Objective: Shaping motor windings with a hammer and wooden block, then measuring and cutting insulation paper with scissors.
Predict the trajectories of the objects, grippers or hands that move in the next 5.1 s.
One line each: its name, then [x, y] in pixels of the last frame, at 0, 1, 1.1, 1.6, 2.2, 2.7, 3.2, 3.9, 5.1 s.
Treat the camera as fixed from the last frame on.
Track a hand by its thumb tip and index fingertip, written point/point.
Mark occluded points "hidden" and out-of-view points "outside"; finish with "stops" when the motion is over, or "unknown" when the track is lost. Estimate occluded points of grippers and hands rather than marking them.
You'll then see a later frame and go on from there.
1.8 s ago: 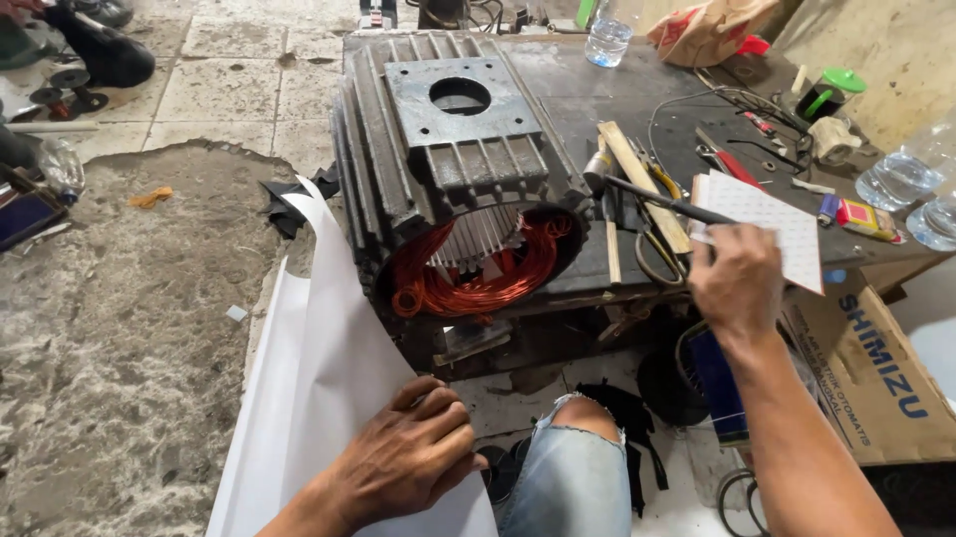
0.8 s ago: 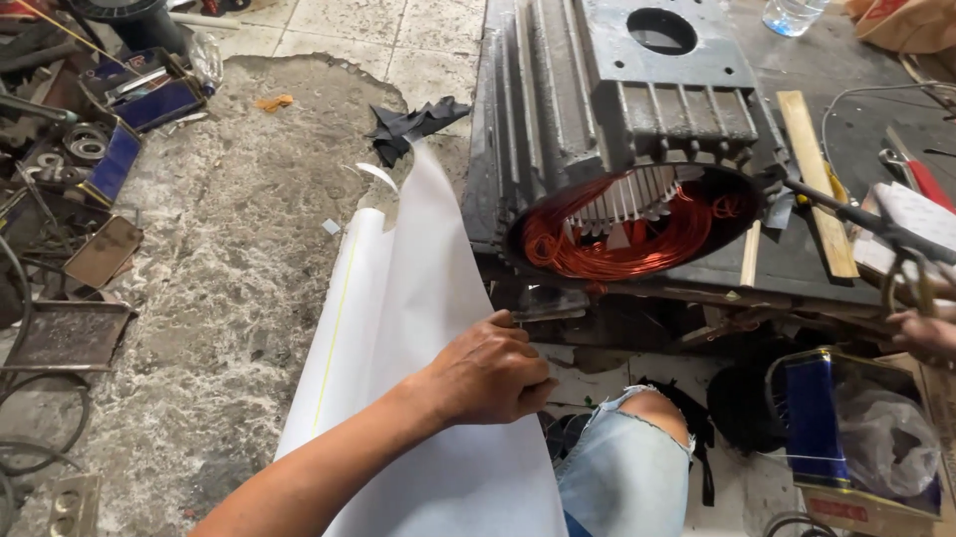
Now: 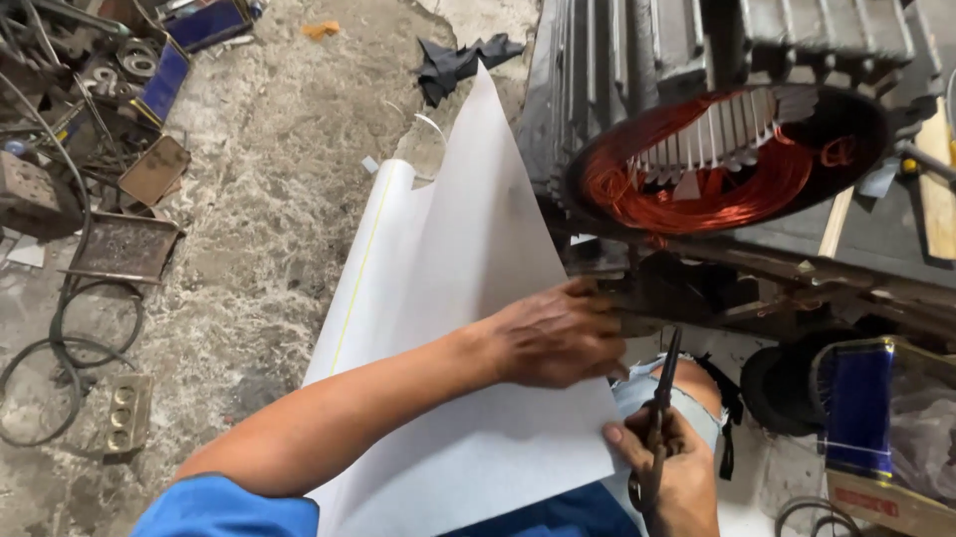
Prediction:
white insulation paper roll: [456, 306] [433, 305] [424, 308] [426, 313] [422, 313] [424, 311] [416, 311] [419, 316] [418, 327]
dark metal scissors: [659, 418] [628, 347] [622, 348] [640, 400] [603, 479] [583, 456] [581, 458] [586, 459] [603, 434]
left hand: [624, 374]/[604, 354] [569, 504]/[576, 476] [567, 530]/[560, 497] [541, 385]/[526, 372] [552, 391]/[552, 403] [550, 393]/[538, 372] [548, 397]/[535, 375] [555, 400]/[539, 379] [564, 368]/[556, 365]
right hand: [610, 427]/[631, 425] [575, 359]/[598, 359] [569, 361]/[591, 360] [598, 402]/[609, 419] [598, 497]/[572, 490] [561, 468]/[587, 499] [562, 469]/[587, 504] [568, 469]/[593, 505] [576, 436]/[601, 481]

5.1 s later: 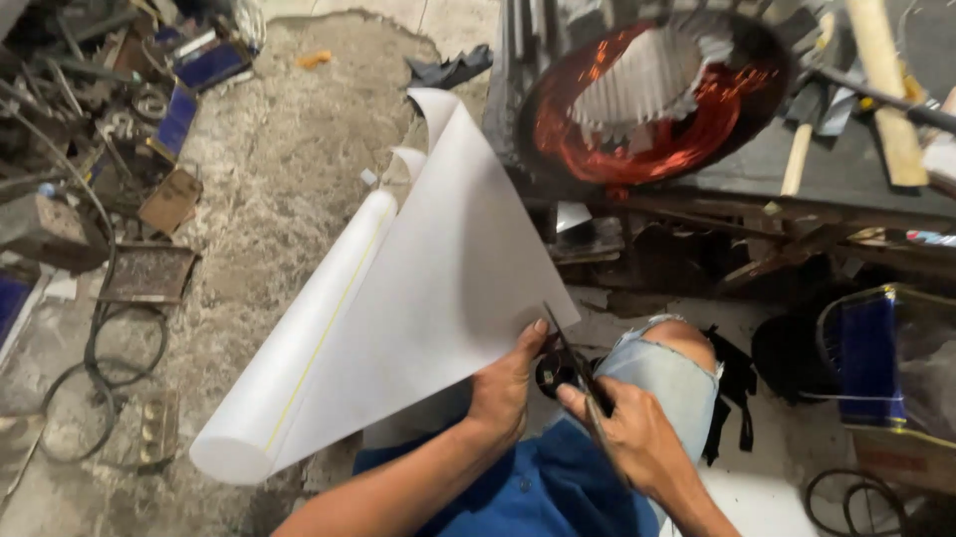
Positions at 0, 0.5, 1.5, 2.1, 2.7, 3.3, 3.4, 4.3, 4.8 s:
dark metal scissors: [586, 380] [589, 389] [581, 397] [577, 396] [577, 404] [579, 394] stops
left hand: [545, 324]/[540, 326] [547, 332]/[543, 334] [541, 341]/[536, 334] [541, 342]/[529, 330] [542, 415]/[546, 416] [511, 359]/[516, 361] [513, 362]/[517, 363] [524, 383]/[519, 387] [524, 398]/[523, 402]
right hand: [560, 385]/[590, 428] [565, 392]/[605, 436] [559, 403]/[595, 444] [553, 402]/[582, 440] [555, 414]/[579, 446] [555, 409]/[599, 445] [556, 408]/[598, 445] [547, 399]/[566, 431] [555, 405]/[566, 431]

